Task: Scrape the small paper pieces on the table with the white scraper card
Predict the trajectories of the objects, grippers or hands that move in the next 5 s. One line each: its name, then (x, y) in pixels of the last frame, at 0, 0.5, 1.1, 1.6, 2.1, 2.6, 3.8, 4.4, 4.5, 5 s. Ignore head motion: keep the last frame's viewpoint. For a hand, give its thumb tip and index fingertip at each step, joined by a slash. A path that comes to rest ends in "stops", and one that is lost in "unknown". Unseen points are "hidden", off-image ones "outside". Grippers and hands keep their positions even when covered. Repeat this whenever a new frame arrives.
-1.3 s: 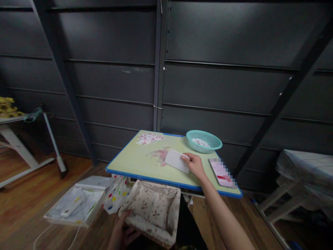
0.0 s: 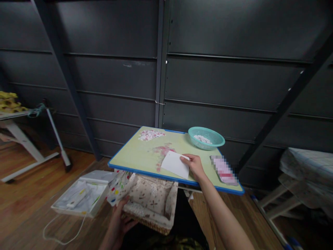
white scraper card: (175, 165) (171, 168) (168, 163) (172, 161) (175, 162) (171, 163) (167, 163) (175, 161) stops
right hand: (181, 158)/(179, 159) (177, 161)/(175, 161) (173, 157)/(171, 156) (177, 156)/(175, 155) (180, 157)/(179, 157) (176, 157)/(175, 157) (173, 157)/(172, 155) (182, 155)/(180, 154) stops

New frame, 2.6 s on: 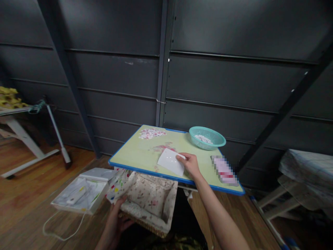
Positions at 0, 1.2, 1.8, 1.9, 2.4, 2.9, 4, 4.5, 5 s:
white scraper card: (172, 162) (168, 162) (176, 160) (175, 159) (176, 158) (167, 166) (176, 155) (170, 151) (169, 154)
right hand: (177, 157)/(176, 156) (174, 156)/(173, 154) (182, 155)/(181, 154) (180, 154)/(179, 153) (181, 153)/(180, 152) (173, 157)/(172, 156) (181, 149)/(180, 149) (174, 147)/(173, 145) (174, 148)/(173, 147)

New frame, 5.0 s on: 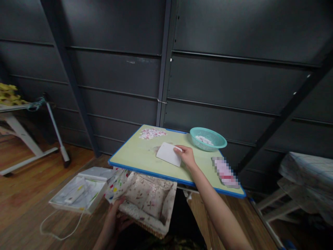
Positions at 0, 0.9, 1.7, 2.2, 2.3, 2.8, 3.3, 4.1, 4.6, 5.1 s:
white scraper card: (170, 154) (177, 156) (179, 154) (178, 154) (179, 154) (179, 157) (177, 155) (184, 159) (177, 163) (169, 167)
pile of tiny pink paper scraps: (156, 149) (161, 150) (162, 149) (161, 149) (162, 149) (162, 149) (161, 150) (164, 150) stops
right hand: (175, 149)/(173, 147) (183, 151)/(182, 150) (184, 148)/(183, 147) (182, 147)/(180, 147) (183, 147)/(180, 147) (185, 150)/(183, 149) (183, 150)/(181, 149) (190, 154)/(189, 153) (182, 158)/(181, 157) (177, 160)/(175, 159)

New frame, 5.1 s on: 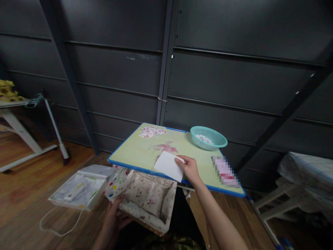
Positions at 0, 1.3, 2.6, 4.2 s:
white scraper card: (169, 166) (172, 159) (166, 162) (189, 149)
right hand: (177, 159)/(175, 158) (178, 154)/(176, 152) (174, 155)/(172, 153) (196, 144)/(193, 144)

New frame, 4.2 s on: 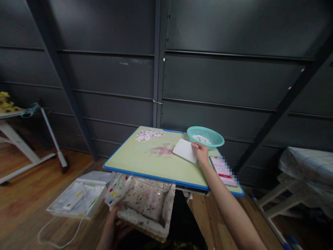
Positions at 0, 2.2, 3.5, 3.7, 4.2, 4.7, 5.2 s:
white scraper card: (186, 151) (166, 159) (172, 152) (170, 154) (163, 156) (161, 159) (159, 164)
pile of tiny pink paper scraps: (162, 151) (152, 151) (155, 151) (154, 150) (149, 151) (150, 151) (161, 149)
left hand: (124, 204)/(121, 202) (125, 204)/(120, 202) (124, 204)/(122, 202) (122, 205)/(119, 202) (119, 205)/(119, 205) stops
right hand: (192, 145)/(190, 145) (170, 153)/(168, 152) (177, 144)/(174, 145) (174, 146)/(172, 147) (168, 150)/(166, 150) (166, 152)/(164, 151) (163, 158)/(163, 157)

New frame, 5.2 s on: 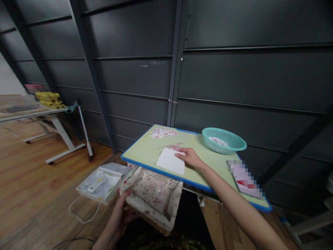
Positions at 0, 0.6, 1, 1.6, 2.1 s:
white scraper card: (171, 161) (171, 155) (163, 160) (167, 143) (168, 145)
right hand: (176, 155)/(175, 155) (177, 149)/(176, 149) (168, 154)/(167, 155) (172, 139)/(170, 138) (172, 143)/(170, 142)

